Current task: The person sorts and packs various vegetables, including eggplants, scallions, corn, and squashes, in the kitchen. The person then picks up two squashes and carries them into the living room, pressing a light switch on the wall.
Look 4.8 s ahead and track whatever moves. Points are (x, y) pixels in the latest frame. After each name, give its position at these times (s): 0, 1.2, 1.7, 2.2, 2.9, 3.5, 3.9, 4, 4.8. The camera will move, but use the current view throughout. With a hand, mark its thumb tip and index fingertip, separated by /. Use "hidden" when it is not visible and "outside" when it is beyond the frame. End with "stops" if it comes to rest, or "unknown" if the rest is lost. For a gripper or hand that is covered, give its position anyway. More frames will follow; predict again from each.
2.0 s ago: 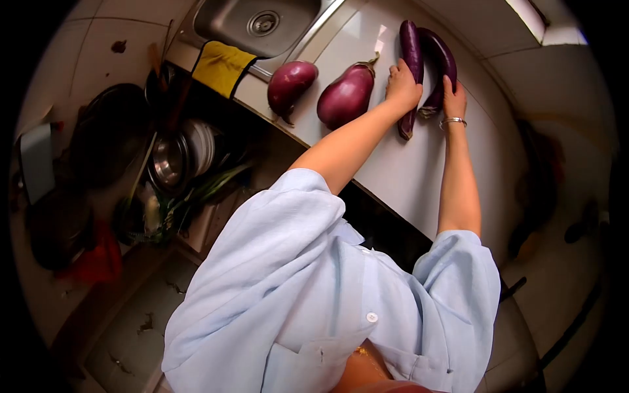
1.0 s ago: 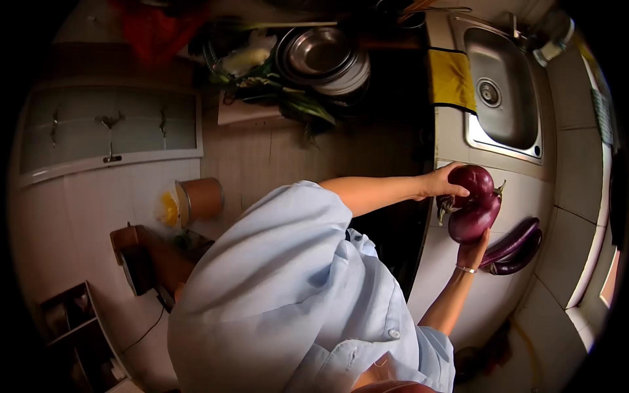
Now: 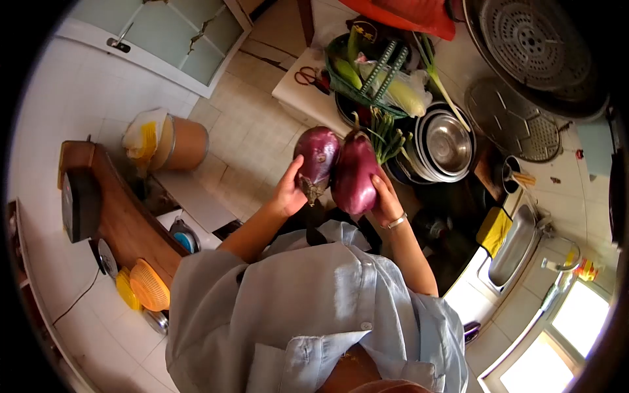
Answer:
small round purple eggplant: (316, 157) (336, 39) (341, 42) stops
large pear-shaped purple eggplant: (355, 174) (345, 75) (335, 84) (357, 51) (355, 55) (365, 70) (371, 71) stops
pale squash in clear plastic bag: (398, 89) (398, 89) (398, 89) (398, 89) (398, 98) (419, 127) (366, 81) (341, 76) (331, 93)
left hand: (299, 155)/(321, 154) (332, 36)/(326, 38) (335, 44)/(330, 37) (347, 54)/(347, 24) (351, 58)/(359, 32) (353, 72)/(369, 49) (367, 98)/(359, 71) (351, 78)/(343, 66) (331, 60)/(346, 72)
right hand: (374, 176)/(368, 161) (334, 66)/(361, 60) (345, 73)/(347, 75) (354, 61)/(355, 61) (409, 117)/(415, 97) (410, 143)/(419, 136) (358, 117)/(389, 95) (343, 115)/(369, 86) (403, 82)/(409, 74)

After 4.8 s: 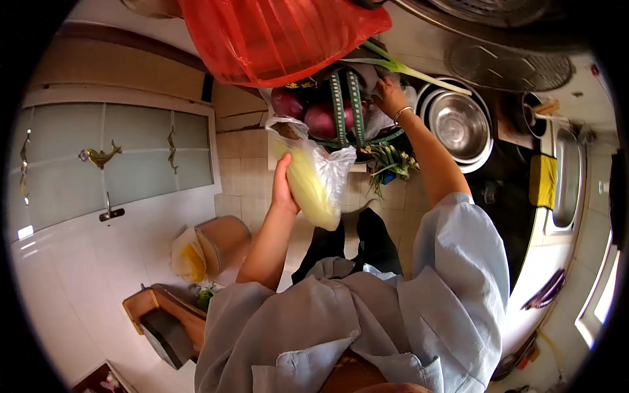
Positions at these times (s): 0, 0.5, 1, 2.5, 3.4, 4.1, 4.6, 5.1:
pale squash in clear plastic bag: (312, 185) (331, 173) (335, 171) (156, 221) (121, 117) (122, 30) hidden hidden
dark green zucchini: hidden hidden (411, 111) (134, 209) (110, 94) (120, 12) hidden hidden
left hand: (287, 154)/(311, 151) (309, 143)/(324, 141) (310, 140)/(328, 139) (124, 219)/(128, 202) (102, 109)/(109, 94) (111, 22)/(120, 11) unknown
right hand: (375, 97)/(376, 83) (378, 95)/(377, 77) (437, 120)/(434, 124) (126, 206)/(132, 197) (123, 60)/(124, 60) outside unknown

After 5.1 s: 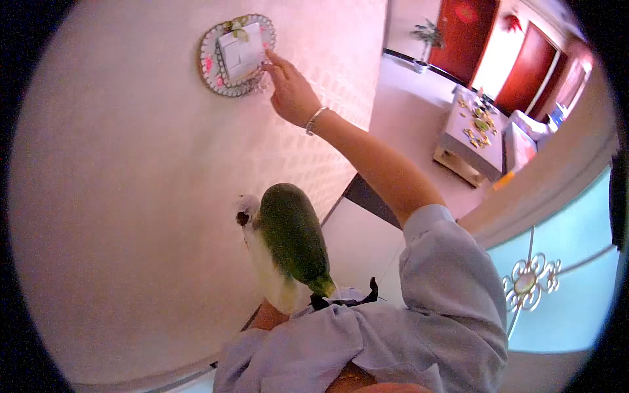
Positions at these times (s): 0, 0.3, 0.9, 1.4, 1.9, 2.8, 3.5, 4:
pale squash in clear plastic bag: hidden hidden hidden hidden hidden hidden (404, 46) (425, 38)
dark green zucchini: hidden hidden hidden hidden hidden hidden (409, 40) (432, 39)
right hand: (281, 90)/(268, 65) (287, 79)/(268, 63) (322, 59)/(310, 44) (420, 64)/(414, 57) (413, 33)/(408, 30) (371, 24)/(362, 16) (415, 37)/(411, 39) (434, 37)/(434, 41)

